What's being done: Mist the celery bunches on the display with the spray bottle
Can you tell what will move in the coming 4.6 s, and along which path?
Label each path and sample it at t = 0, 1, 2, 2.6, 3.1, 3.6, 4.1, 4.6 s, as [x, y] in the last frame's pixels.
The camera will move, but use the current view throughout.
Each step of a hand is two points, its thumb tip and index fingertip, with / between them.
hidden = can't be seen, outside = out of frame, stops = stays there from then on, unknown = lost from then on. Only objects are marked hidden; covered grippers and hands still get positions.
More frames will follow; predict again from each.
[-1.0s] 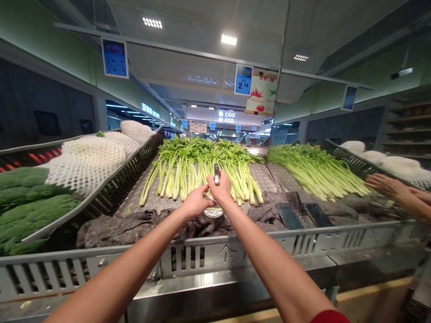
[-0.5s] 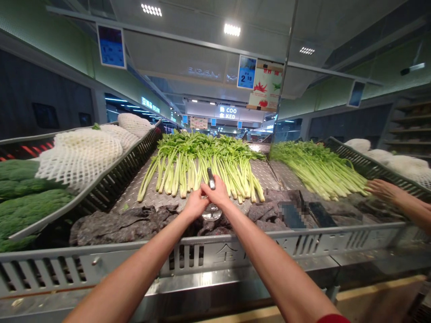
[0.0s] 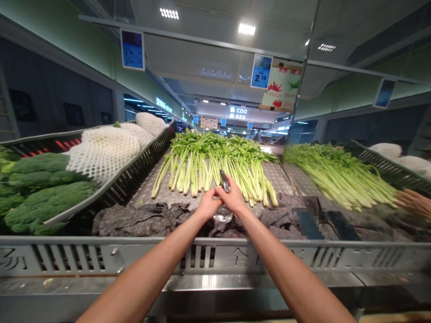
clear spray bottle with black nozzle: [224, 199] [244, 195] [244, 196] [252, 195] [242, 199] [240, 199] [223, 194] [205, 198]
left hand: [222, 200]/[226, 194] [234, 206]/[229, 190] [236, 208]/[233, 192] [238, 208]/[241, 191] [237, 204]/[235, 191] [237, 208]/[234, 194] [219, 204]/[217, 189] [202, 207]/[201, 193]
right hand: [217, 187]/[221, 180] [250, 178]/[252, 174] [245, 179]/[245, 178] [255, 177]/[255, 177] [242, 180]/[241, 178] [239, 183]/[238, 181] [222, 176]/[222, 174] [203, 178]/[204, 178]

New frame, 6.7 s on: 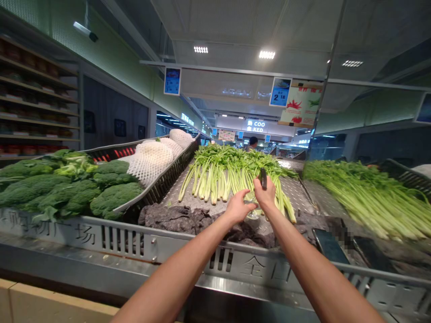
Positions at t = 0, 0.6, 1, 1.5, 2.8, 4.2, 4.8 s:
clear spray bottle with black nozzle: [258, 196] [269, 203] [278, 209] [283, 209] [260, 193] [227, 195] [225, 195]
left hand: [256, 206]/[250, 190] [268, 214]/[262, 197] [278, 220]/[272, 203] [282, 220]/[277, 202] [257, 205]/[253, 188] [227, 208]/[224, 192] [226, 206]/[225, 191]
right hand: [257, 179]/[257, 179] [269, 186]/[268, 185] [279, 191]/[278, 192] [284, 191]/[284, 191] [258, 177]/[258, 177] [225, 179]/[225, 178] [224, 179]/[224, 179]

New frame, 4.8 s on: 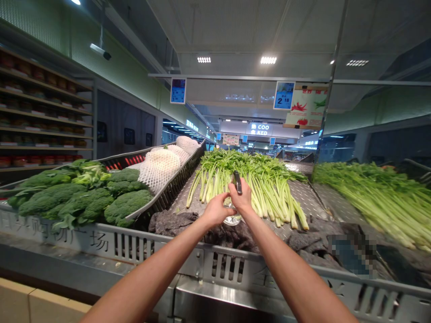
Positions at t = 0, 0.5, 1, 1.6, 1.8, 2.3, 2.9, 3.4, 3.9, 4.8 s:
clear spray bottle with black nozzle: [234, 201] [253, 201] [266, 202] [278, 207] [284, 208] [283, 211] [260, 209] [251, 210] [233, 207] [225, 209]
left hand: [235, 212]/[233, 197] [253, 212]/[250, 195] [266, 213]/[262, 195] [277, 219]/[273, 200] [281, 219]/[279, 200] [280, 221]/[278, 203] [260, 222]/[257, 202] [255, 209]/[249, 193] [237, 203]/[237, 201] [231, 204]/[231, 196]
right hand: [232, 184]/[232, 184] [252, 184]/[252, 184] [265, 185]/[264, 186] [277, 190]/[276, 190] [284, 191]/[284, 191] [283, 194]/[284, 195] [257, 196]/[259, 194] [243, 204]/[247, 192] [261, 195]/[261, 192] [242, 223]/[240, 221]

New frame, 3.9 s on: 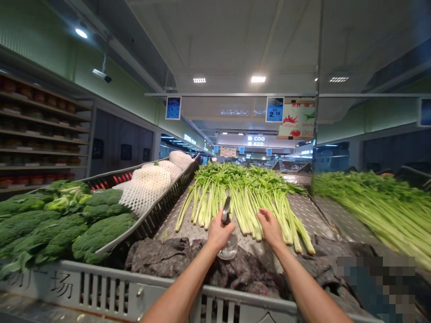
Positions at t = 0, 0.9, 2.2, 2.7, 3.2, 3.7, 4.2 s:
clear spray bottle with black nozzle: [227, 231] [218, 233] [217, 233] [218, 235] [226, 237] [233, 242] [239, 238]
left hand: [231, 226]/[231, 223] [225, 228]/[225, 217] [223, 227]/[220, 213] [224, 227]/[222, 218] [233, 232]/[231, 218] [240, 237]/[238, 223] [244, 232]/[244, 222]
right hand: [257, 214]/[258, 211] [238, 250]/[236, 247] [221, 256]/[219, 229] [221, 257]/[221, 233] [230, 261]/[228, 239] [237, 267]/[234, 246] [242, 261]/[238, 239]

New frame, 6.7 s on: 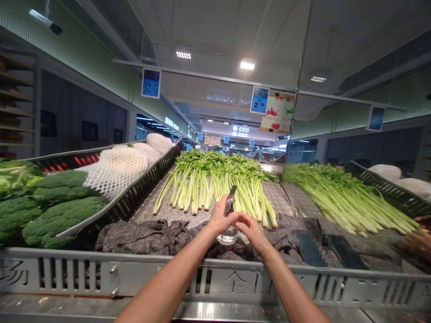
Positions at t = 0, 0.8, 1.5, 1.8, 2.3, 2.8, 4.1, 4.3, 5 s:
clear spray bottle with black nozzle: [228, 218] [219, 216] [191, 214] [189, 213] [199, 212] [216, 211] [242, 216] [248, 218] [246, 217]
left hand: [237, 213]/[235, 204] [225, 210]/[223, 199] [197, 206]/[193, 193] [195, 204]/[190, 193] [203, 203]/[199, 192] [220, 206]/[217, 193] [247, 211]/[246, 197] [253, 213]/[253, 202] [253, 213]/[252, 202]
right hand: [235, 224]/[232, 215] [224, 233]/[224, 217] [196, 228]/[196, 214] [194, 226]/[196, 213] [202, 225]/[203, 212] [219, 226]/[219, 212] [245, 231]/[242, 217] [250, 234]/[246, 218] [250, 234]/[247, 218]

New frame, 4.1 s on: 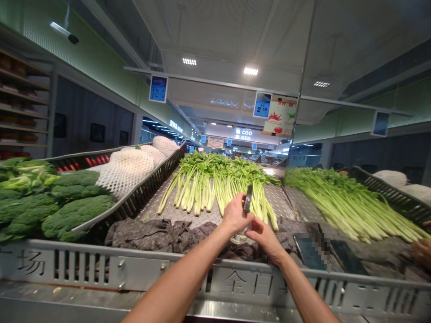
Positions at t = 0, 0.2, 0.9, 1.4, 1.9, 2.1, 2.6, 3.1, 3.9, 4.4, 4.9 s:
clear spray bottle with black nozzle: [243, 217] [249, 219] [247, 218] [226, 212] [219, 214] [220, 217] [219, 220] [219, 222] [251, 228] [249, 229] [246, 231]
left hand: [248, 213]/[248, 199] [254, 215]/[254, 204] [253, 215]/[253, 204] [232, 205]/[229, 194] [225, 208]/[221, 198] [226, 210]/[222, 200] [225, 215]/[221, 203] [226, 216]/[221, 202] [245, 251]/[241, 224] [244, 251]/[240, 226] [244, 254]/[239, 234]
right hand: [245, 232]/[243, 219] [251, 235]/[247, 220] [251, 234]/[248, 219] [230, 227]/[231, 212] [221, 231]/[225, 215] [223, 233]/[225, 218] [281, 218]/[279, 216] [239, 218]/[239, 210] [254, 208]/[255, 205] [251, 211]/[251, 207] [246, 213]/[245, 210]

